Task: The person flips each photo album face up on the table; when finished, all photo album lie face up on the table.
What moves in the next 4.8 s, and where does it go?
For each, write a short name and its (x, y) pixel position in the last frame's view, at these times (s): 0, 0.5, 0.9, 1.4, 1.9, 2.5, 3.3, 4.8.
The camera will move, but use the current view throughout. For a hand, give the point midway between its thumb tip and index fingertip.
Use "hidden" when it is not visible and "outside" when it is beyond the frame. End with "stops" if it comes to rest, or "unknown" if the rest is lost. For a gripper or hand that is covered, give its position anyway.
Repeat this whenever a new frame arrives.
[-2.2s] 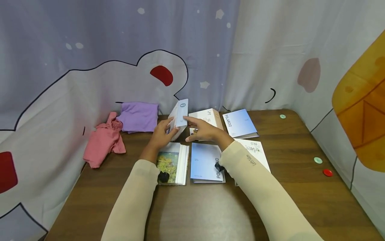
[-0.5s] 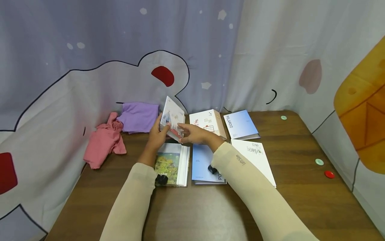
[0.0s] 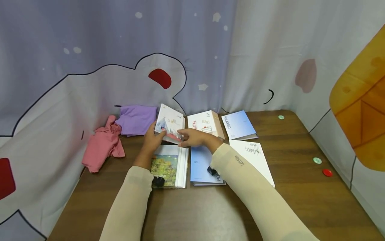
left hand: (160, 125) (160, 130) (159, 132) (157, 131) (165, 129) (185, 129) (203, 136) (202, 134)
right hand: (176, 137) (176, 138) (176, 140) (176, 138) (181, 134) (200, 125) (211, 126) (210, 122)

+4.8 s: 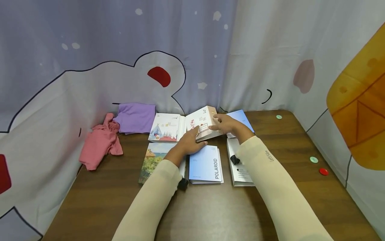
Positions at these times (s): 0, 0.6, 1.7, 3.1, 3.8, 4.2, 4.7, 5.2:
white photo album with yellow and red cartoon: (203, 123) (206, 121) (206, 116) (201, 121) (200, 124) stops
left hand: (201, 133) (206, 131) (205, 121) (193, 121) (190, 126) stops
right hand: (209, 121) (209, 114) (203, 111) (199, 124) (200, 132) (200, 133) (200, 133) (200, 126)

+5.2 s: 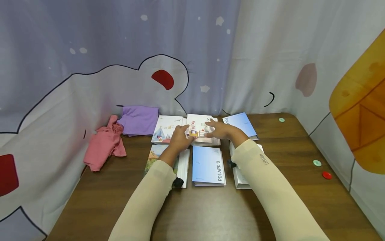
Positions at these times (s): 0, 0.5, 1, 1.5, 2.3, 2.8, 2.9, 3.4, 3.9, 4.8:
left hand: (190, 130) (207, 127) (228, 128) (238, 133) (239, 138) stops
right hand: (203, 128) (223, 119) (241, 122) (247, 133) (248, 135) (249, 130) (247, 130) (248, 126) (246, 128) (241, 131)

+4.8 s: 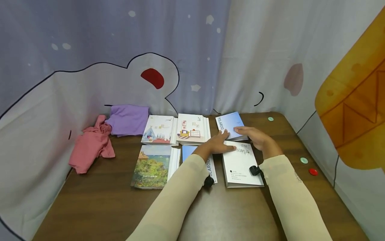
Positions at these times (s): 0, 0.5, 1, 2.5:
blue Polaroid photo album: (232, 126) (231, 125) (231, 124) (224, 119)
left hand: (230, 138) (229, 138) (229, 138) (221, 121)
right hand: (232, 130) (232, 127) (234, 124) (225, 120)

